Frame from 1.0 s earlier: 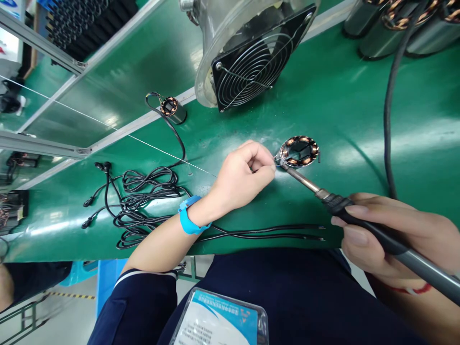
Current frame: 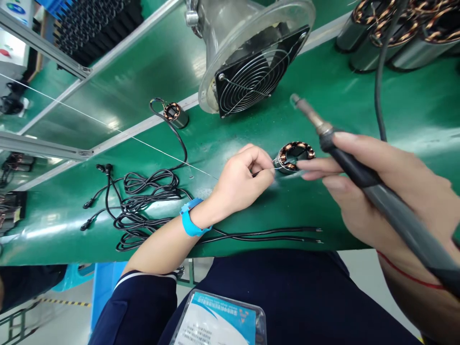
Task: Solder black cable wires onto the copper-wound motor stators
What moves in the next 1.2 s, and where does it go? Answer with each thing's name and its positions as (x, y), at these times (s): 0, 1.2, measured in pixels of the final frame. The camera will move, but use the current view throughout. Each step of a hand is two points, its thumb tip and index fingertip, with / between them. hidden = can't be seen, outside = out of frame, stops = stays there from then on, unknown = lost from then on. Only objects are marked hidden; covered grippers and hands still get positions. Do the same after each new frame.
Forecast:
soldering iron: (367, 182) (318, 174)
copper-wound motor stator: (295, 157) (289, 174)
thin solder wire: (169, 156) (155, 156)
right hand: (316, 175)/(322, 136) (289, 174)/(283, 143)

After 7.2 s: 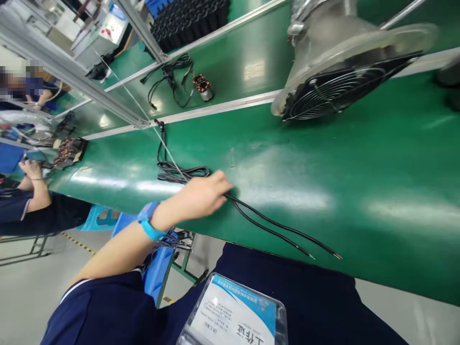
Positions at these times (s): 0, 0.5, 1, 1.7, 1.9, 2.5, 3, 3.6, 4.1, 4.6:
soldering iron: hidden hidden hidden (344, 188) (352, 187) (357, 189) (363, 187) (365, 187) (364, 184) (375, 182)
copper-wound motor stator: hidden hidden outside (326, 172) (330, 177) (334, 179) (344, 177) (346, 176) (342, 177) (353, 173)
black power cable: (185, 173) (195, 172) stops
black power cable: (180, 179) (204, 182) (203, 181) (208, 169) stops
thin solder wire: (165, 149) (200, 144) (199, 141) (202, 138) (203, 134) (213, 126) (212, 131) (218, 129) (211, 137) (215, 136)
left hand: (219, 197)/(226, 186) (267, 196)/(265, 198) (277, 209)/(272, 210) (305, 180)/(291, 189) (302, 183)/(295, 185) (289, 174)/(290, 179) (328, 165)/(314, 169) (333, 177)/(319, 181) (315, 194)/(311, 199) (314, 200)/(310, 199)

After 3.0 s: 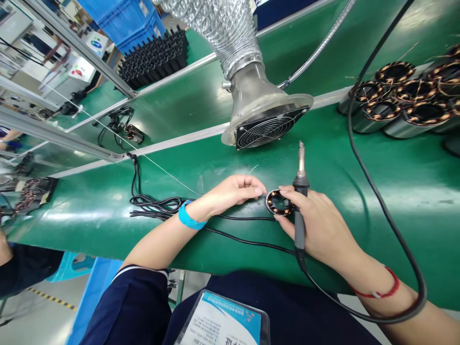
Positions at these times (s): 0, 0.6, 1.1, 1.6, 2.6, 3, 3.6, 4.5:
soldering iron: (300, 206) (302, 206) (302, 203) (308, 201) (337, 212) (326, 218) (317, 217) (333, 226)
copper-wound motor stator: (280, 203) (283, 201) (281, 201) (288, 197) stops
thin solder wire: (169, 173) (174, 171) (172, 176) (177, 172) (179, 172) (178, 178) (173, 178) (178, 179)
left hand: (268, 192)/(263, 194) (274, 203)/(267, 205) (268, 216)/(265, 221) (269, 220)/(268, 219) (269, 215)/(257, 215) (273, 209)/(275, 228) (289, 222)/(275, 230) (266, 192)/(263, 196)
right hand: (279, 210)/(277, 195) (279, 208)/(280, 190) (279, 208)/(280, 188) (285, 205)/(284, 182) (294, 214)/(312, 186) (289, 215)/(296, 192) (280, 217)/(285, 194) (316, 221)/(315, 209)

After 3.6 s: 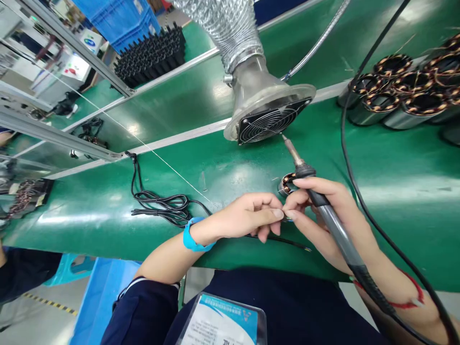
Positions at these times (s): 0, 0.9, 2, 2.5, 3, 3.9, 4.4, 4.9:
soldering iron: (323, 205) (338, 214) (336, 206) (334, 205) (310, 189) (361, 237) (358, 238) (354, 238)
black power cable: (167, 202) (173, 201) (173, 200) (169, 203) (163, 205) (171, 204) (175, 203) (176, 203)
thin solder wire: (176, 172) (181, 174) (182, 170) (183, 169) (187, 171) (187, 174) stops
left hand: (296, 212)/(280, 222) (269, 185)/(266, 189) (270, 183)/(266, 187) (269, 182)/(266, 187) (269, 186)/(267, 190) (272, 195)/(271, 200) (272, 195)/(271, 199) (273, 194)/(271, 196)
right hand: (286, 208)/(291, 183) (321, 210)/(320, 199) (322, 210)/(325, 191) (310, 208)/(323, 184) (282, 190)/(283, 165) (328, 229)/(331, 218) unknown

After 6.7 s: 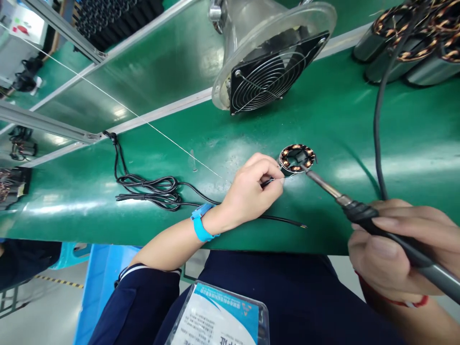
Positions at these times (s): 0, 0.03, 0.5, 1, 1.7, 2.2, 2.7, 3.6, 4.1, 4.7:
soldering iron: (388, 235) (389, 238) (379, 237) (378, 224) (339, 192) (309, 180) (313, 179) outside (440, 44) (317, 177)
copper-wound motor stator: (296, 160) (296, 160) (296, 160) (296, 160) (294, 158) (289, 175) (298, 177) (208, 124) stops
copper-wound motor stator: hidden hidden hidden hidden hidden hidden hidden hidden (390, 65) (280, 179)
thin solder wire: (176, 145) (177, 146) (180, 149) (181, 150) (175, 146) (155, 160) (161, 156) (136, 140) (126, 131) (145, 135)
left hand: (279, 180)/(280, 185) (279, 180)/(280, 185) (280, 179)/(279, 185) (282, 179)/(281, 185) (278, 177)/(277, 174) (266, 171)/(259, 173) (274, 172)/(269, 182) (182, 120)/(187, 124) (184, 155)/(189, 163) (248, 166)/(251, 166)
right hand: (348, 226)/(358, 224) (348, 226)/(358, 224) (346, 223)/(349, 232) (330, 217)/(346, 208) (306, 179)/(300, 155) (281, 179)/(274, 150) (286, 176)/(279, 155) outside (380, 78)/(379, 72) (283, 191)/(287, 166)

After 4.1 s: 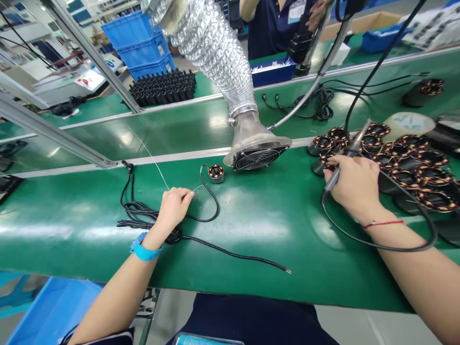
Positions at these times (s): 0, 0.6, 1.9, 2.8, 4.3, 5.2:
soldering iron: (345, 161) (292, 225) (297, 219) (324, 224) (311, 231) (319, 246)
copper-wound motor stator: (325, 165) (268, 223) (278, 218) (282, 213) stops
black power cable: (147, 225) (147, 225) (147, 225) (156, 228) stops
thin solder wire: (157, 168) (173, 174) (182, 184) (179, 186) (196, 184) (199, 174)
left hand: (195, 192)/(196, 199) (245, 210)/(247, 210) (259, 230)/(257, 235) (259, 259)/(255, 257) (280, 234)/(273, 246) (263, 203)/(261, 207)
right hand: (322, 169)/(322, 165) (270, 233)/(273, 214) (274, 226)/(276, 206) (298, 225)/(303, 201) (279, 232)/(289, 211) (301, 239)/(302, 230)

